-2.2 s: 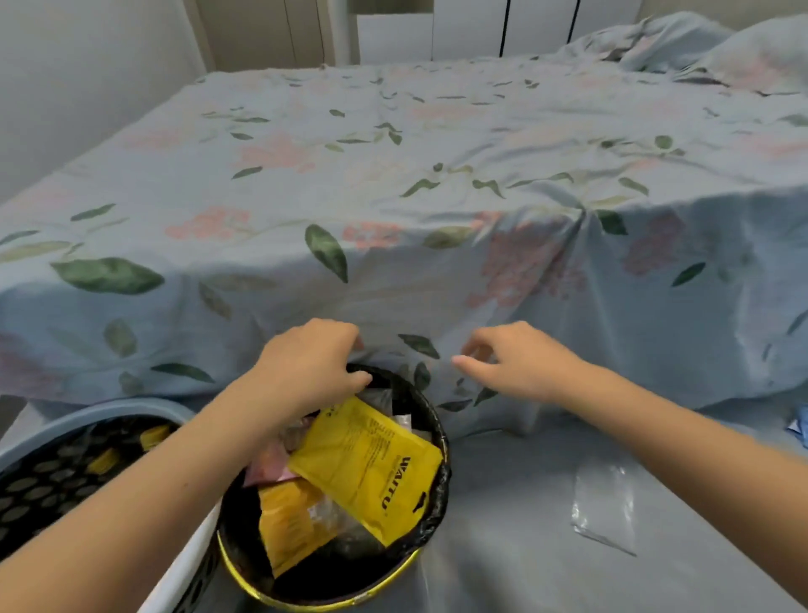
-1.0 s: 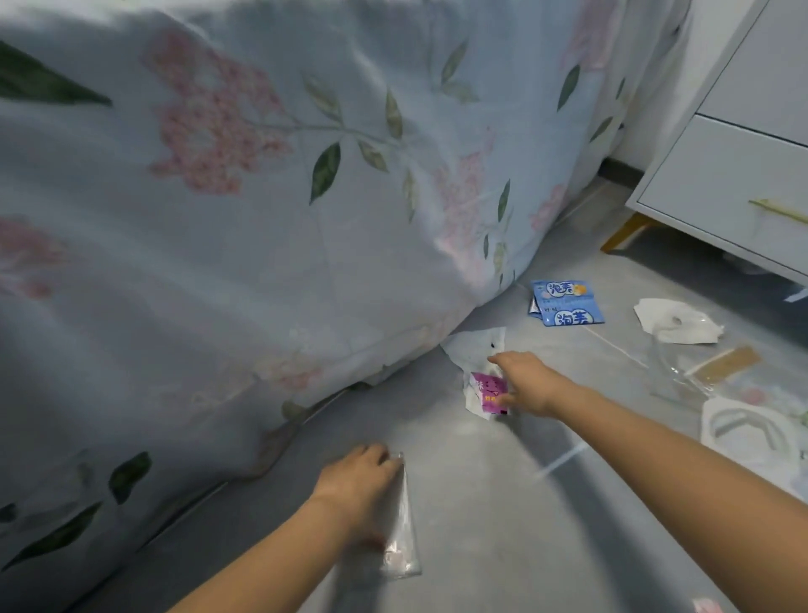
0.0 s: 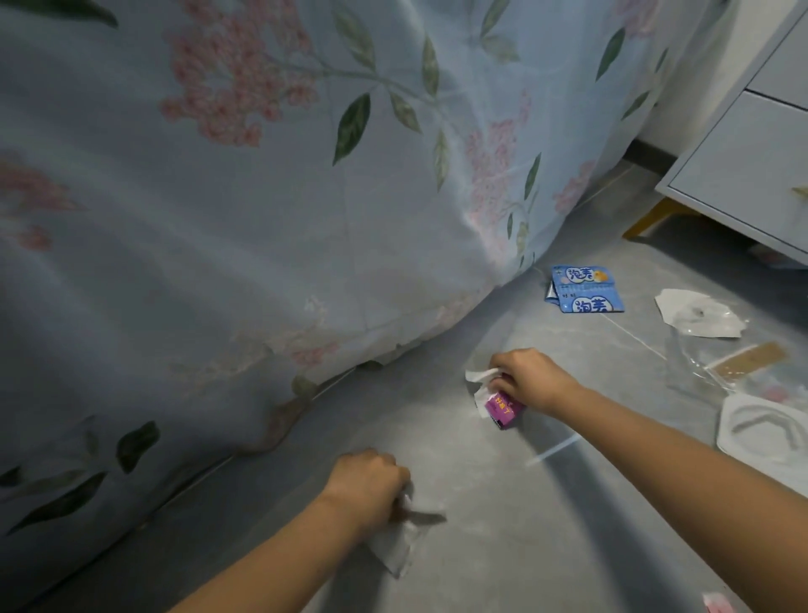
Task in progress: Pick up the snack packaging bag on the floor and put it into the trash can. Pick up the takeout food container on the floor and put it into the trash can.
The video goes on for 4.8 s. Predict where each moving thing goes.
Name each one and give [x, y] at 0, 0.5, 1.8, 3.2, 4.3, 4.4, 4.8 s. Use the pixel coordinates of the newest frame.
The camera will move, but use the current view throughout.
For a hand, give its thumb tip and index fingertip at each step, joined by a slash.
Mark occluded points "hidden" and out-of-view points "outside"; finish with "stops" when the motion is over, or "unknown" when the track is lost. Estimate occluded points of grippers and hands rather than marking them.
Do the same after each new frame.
small clear plastic bag: [401, 531] [292, 510] outside hidden hidden hidden hidden
purple and white snack wrapper: [496, 399] [454, 430] outside hidden hidden hidden hidden
white plastic clamshell container: [765, 437] [765, 437] [765, 437] [765, 437] [553, 467] [542, 472] [524, 481]
white folded cardboard insert: [804, 602] [804, 602] [804, 602] [804, 602] [804, 602] [770, 585] [776, 577]
left hand: [396, 492]/[398, 475] [285, 452]/[286, 436] outside [756, 609]/[716, 591] [641, 484]/[611, 477] [617, 484]/[595, 480] [594, 492]/[576, 489]
right hand: [494, 379]/[501, 377] [442, 397]/[454, 404] outside outside [737, 543]/[784, 530] [729, 582]/[793, 561] [725, 582]/[759, 574]

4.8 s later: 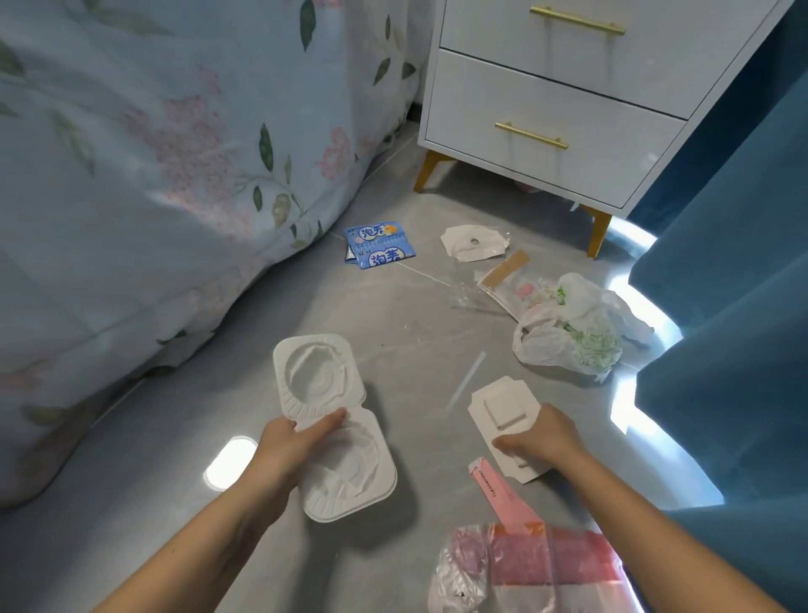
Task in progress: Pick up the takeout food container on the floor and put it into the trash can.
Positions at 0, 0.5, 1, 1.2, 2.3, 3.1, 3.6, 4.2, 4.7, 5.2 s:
white plastic clamshell container: [333, 426] [335, 425] [292, 426] [300, 422] hidden hidden hidden hidden hidden hidden
white folded cardboard insert: [510, 425] [384, 356] [301, 337] [284, 361] hidden hidden hidden hidden hidden hidden
pink and clear plastic packaging: [533, 564] [533, 564] [533, 564] [533, 564] [533, 564] [533, 564] [533, 564] [533, 564] [515, 572] [515, 598]
left hand: [349, 411]/[346, 415] [324, 418]/[337, 397] [268, 413]/[276, 373] [245, 429]/[281, 360] unknown
right hand: [489, 443]/[516, 428] [407, 342]/[393, 341] [339, 317]/[323, 333] [306, 337]/[283, 358] unknown

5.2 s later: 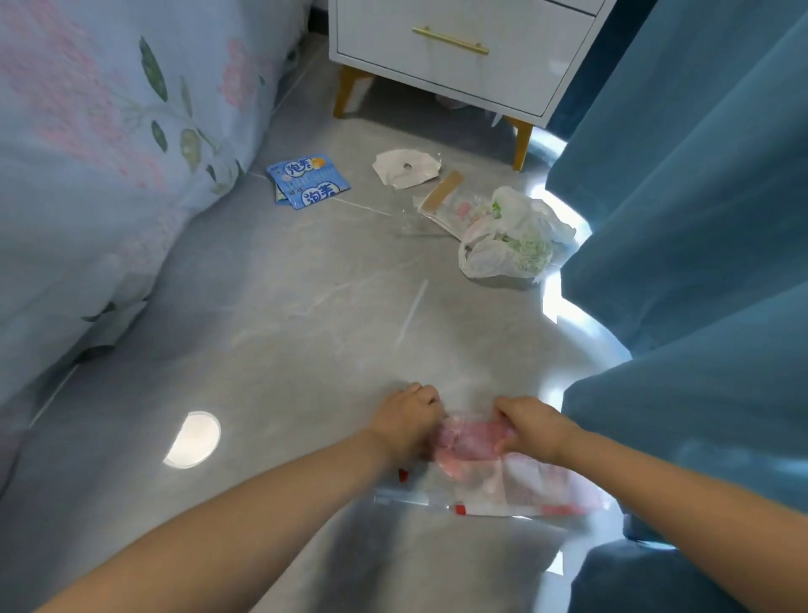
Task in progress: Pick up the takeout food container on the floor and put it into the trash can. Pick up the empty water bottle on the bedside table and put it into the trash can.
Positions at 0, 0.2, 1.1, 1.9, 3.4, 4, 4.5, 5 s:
pink and clear plastic packaging: [492, 465] [486, 483] [251, 404] hidden outside stops
left hand: [426, 445]/[435, 414] [425, 443]/[430, 406] [187, 375]/[114, 376] unknown
right hand: [493, 449]/[503, 426] [462, 471]/[467, 433] [250, 366]/[250, 359] unknown

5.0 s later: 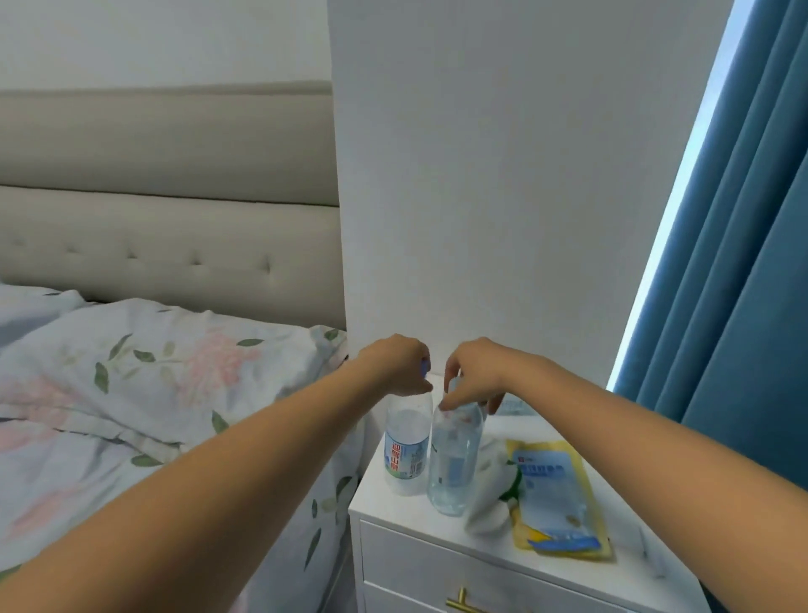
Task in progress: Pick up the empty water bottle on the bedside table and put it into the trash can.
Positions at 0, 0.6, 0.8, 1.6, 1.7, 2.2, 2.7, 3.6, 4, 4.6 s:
water bottle with dark blue cap: [408, 432] [177, 471] outside hidden hidden hidden hidden hidden hidden hidden
clear bottle with pale blue cap: [456, 449] [345, 488] outside hidden hidden hidden hidden hidden hidden hidden
water bottle with red and white label: [474, 401] [474, 401] [474, 401] [474, 401] [474, 401] [474, 401] [474, 401] [474, 401] [474, 401] [469, 420]
left hand: [436, 386]/[429, 364] [179, 412]/[164, 403] outside unknown
right hand: [442, 405]/[448, 387] [300, 434]/[312, 424] outside/[31, 555] unknown

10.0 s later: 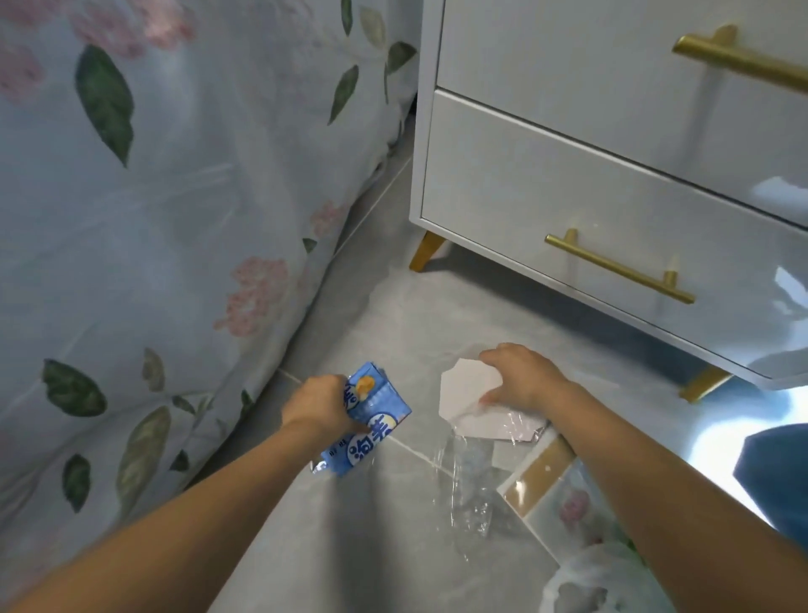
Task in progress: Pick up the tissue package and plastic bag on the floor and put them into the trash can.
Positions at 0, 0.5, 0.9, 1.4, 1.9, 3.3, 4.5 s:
blue snack bag: [364, 420] [271, 481] hidden hidden hidden hidden hidden
white card with clear wrapper: [486, 403] [443, 435] outside hidden hidden hidden hidden
clear packet with brown header: [562, 495] [562, 495] [562, 495] [562, 495] [562, 495] [562, 495] [492, 524]
white plastic bag with green print: [603, 584] [603, 584] [603, 584] [603, 584] [603, 584] [603, 584] outside
left hand: [368, 423]/[343, 407] [301, 466]/[268, 463] outside unknown
right hand: [478, 399]/[478, 367] [433, 422]/[440, 394] outside unknown

